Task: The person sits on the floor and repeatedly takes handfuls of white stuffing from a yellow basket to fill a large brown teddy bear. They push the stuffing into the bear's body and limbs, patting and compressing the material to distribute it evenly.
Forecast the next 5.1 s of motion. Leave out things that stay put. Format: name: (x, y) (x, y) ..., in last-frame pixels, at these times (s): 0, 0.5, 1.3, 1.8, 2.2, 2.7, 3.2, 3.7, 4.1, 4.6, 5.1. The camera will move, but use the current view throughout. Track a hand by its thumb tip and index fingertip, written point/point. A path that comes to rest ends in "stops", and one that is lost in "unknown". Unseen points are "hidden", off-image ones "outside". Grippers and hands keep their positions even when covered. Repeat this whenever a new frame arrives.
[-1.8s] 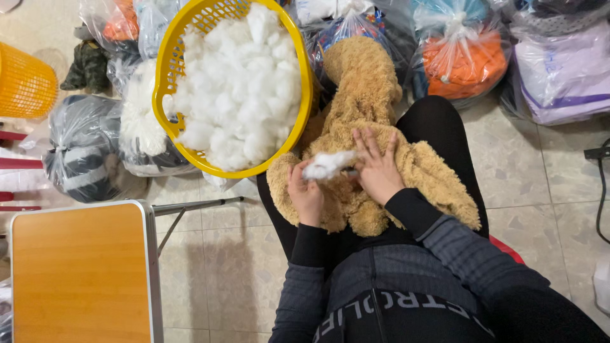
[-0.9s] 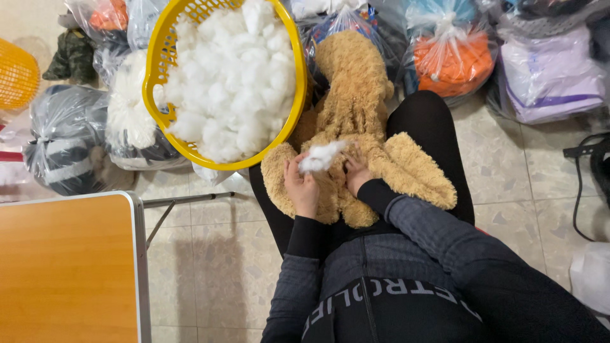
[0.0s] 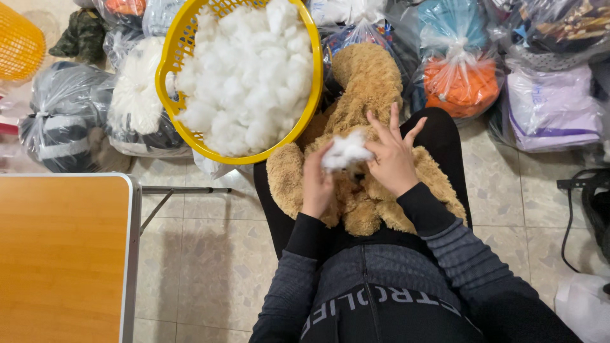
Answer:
clump of white stuffing: (346, 152) (320, 141) hidden hidden hidden hidden hidden hidden hidden hidden hidden
left hand: (330, 170)/(330, 144) (311, 159)/(308, 133) (248, 71)/(222, 52) (292, 114)/(276, 92) (345, 177)/(344, 158) (352, 177)/(347, 176) (351, 196)/(344, 161) (362, 189)/(347, 185) (344, 195)/(336, 195) (358, 188)/(356, 192) (346, 179)/(346, 177)
right hand: (370, 157)/(366, 156) (333, 154)/(336, 136) (265, 101)/(266, 62) (340, 127)/(356, 84) (392, 162)/(373, 136) (376, 169)/(380, 159) (385, 169)/(383, 158) (372, 196)/(375, 158) (377, 202)/(375, 162) (377, 196)/(380, 163) (359, 189)/(368, 174)

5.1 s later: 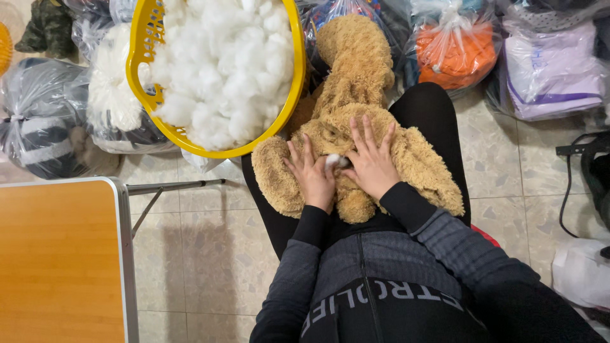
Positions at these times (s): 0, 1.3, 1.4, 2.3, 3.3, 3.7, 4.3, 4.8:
brown teddy bear: (350, 131) (347, 128) (346, 125) (331, 126) (323, 139) stops
clump of white stuffing: (335, 162) (314, 141) (314, 144) (298, 138) hidden hidden hidden hidden
left hand: (329, 165)/(329, 162) (308, 144)/(309, 130) (304, 144)/(305, 132) (297, 156)/(298, 133) (264, 121)/(243, 86) (262, 119)/(244, 86) (249, 94)/(230, 67) (261, 102)/(254, 83)
right hand: (343, 174)/(352, 158) (326, 156)/(332, 138) (329, 168)/(331, 147) (308, 153)/(311, 147) (260, 109)/(257, 64) (251, 104)/(244, 65) (249, 89)/(244, 52) (257, 98)/(262, 79)

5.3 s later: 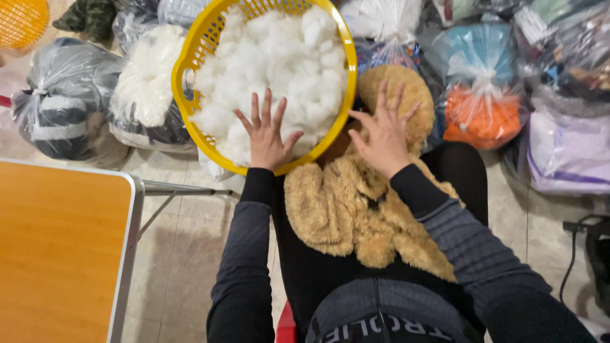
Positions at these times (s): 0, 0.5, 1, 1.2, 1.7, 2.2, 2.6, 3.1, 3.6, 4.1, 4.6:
brown teddy bear: (374, 171) (374, 171) (387, 167) (386, 167) (385, 161) stops
left hand: (303, 131)/(284, 98) (347, 158)/(339, 142) (370, 201)/(370, 181) (368, 198)/(363, 174) (373, 195)/(365, 169) (376, 179)/(379, 150) (366, 155)/(377, 135) (376, 184)/(373, 168) (369, 207)/(363, 179) (368, 194)/(371, 195) (369, 188)/(370, 188)
right hand: (351, 133)/(351, 115) (387, 191)/(398, 182) (415, 197)/(407, 177) (415, 203)/(412, 174) (406, 194)/(411, 163) (400, 161)/(400, 141) (404, 140)/(410, 139) (395, 194)/(385, 151) (389, 204)/(394, 174) (401, 188)/(399, 176) (402, 189)/(397, 179)

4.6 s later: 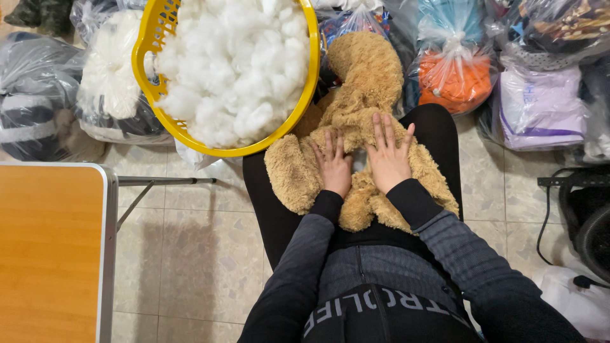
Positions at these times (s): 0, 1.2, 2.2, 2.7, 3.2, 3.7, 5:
brown teddy bear: (358, 136) (356, 134) (337, 140) (337, 140) (337, 140) (337, 140) (352, 139)
left hand: (349, 162)/(350, 162) (330, 165)/(338, 157) (235, 78)/(224, 82) (257, 76)/(247, 48) (263, 84)/(252, 73) (253, 70)/(243, 54) (336, 159)/(333, 146)
right hand: (379, 159)/(374, 149) (357, 170)/(360, 160) (264, 85)/(272, 82) (273, 87)/(269, 53) (278, 96)/(277, 71) (269, 90)/(268, 60) (356, 161)/(358, 116)

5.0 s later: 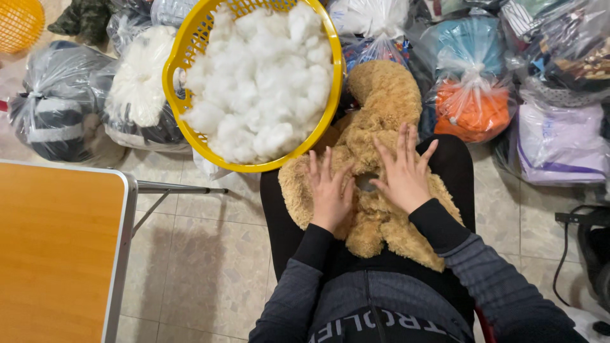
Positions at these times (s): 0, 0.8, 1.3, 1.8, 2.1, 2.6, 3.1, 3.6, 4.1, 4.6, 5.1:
clump of white stuffing: hidden hidden hidden (360, 184) (358, 184) (315, 157) hidden hidden hidden hidden hidden
left hand: (352, 178)/(351, 166) (369, 185)/(366, 181) (357, 184)/(356, 188) (358, 186)/(354, 187) (355, 182)/(354, 181) (304, 154)/(307, 151) (267, 117)/(240, 100) (284, 119)/(260, 101) (255, 132)/(225, 117) (341, 176)/(342, 174) (359, 214)/(354, 207)
right hand: (372, 181)/(376, 138) (386, 182)/(374, 159) (388, 184)/(372, 162) (385, 190)/(371, 164) (362, 200)/(361, 168) (341, 178)/(348, 149) (300, 149)/(304, 118) (279, 124)/(276, 94) (305, 135)/(310, 98) (373, 197)/(376, 168) (384, 206)/(383, 172)

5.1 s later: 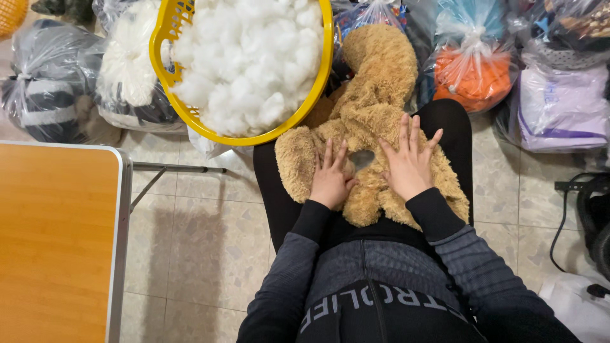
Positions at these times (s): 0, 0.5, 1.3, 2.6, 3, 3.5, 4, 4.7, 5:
clump of white stuffing: hidden hidden hidden (351, 155) (355, 161) (272, 106) hidden hidden hidden
left hand: (357, 185)/(352, 179) (356, 163)/(351, 165) (358, 154)/(358, 154) (359, 170)/(344, 140) (348, 168)/(363, 147) (275, 103)/(266, 88) (274, 67)/(248, 42) (271, 71)/(256, 59) (241, 75)/(221, 61)
right hand: (383, 176)/(382, 141) (387, 157)/(387, 132) (383, 158)/(383, 131) (366, 164)/(368, 164) (362, 161)/(368, 155) (329, 141)/(340, 114) (277, 85)/(284, 45) (280, 88)/(279, 54) (321, 103)/(329, 59)

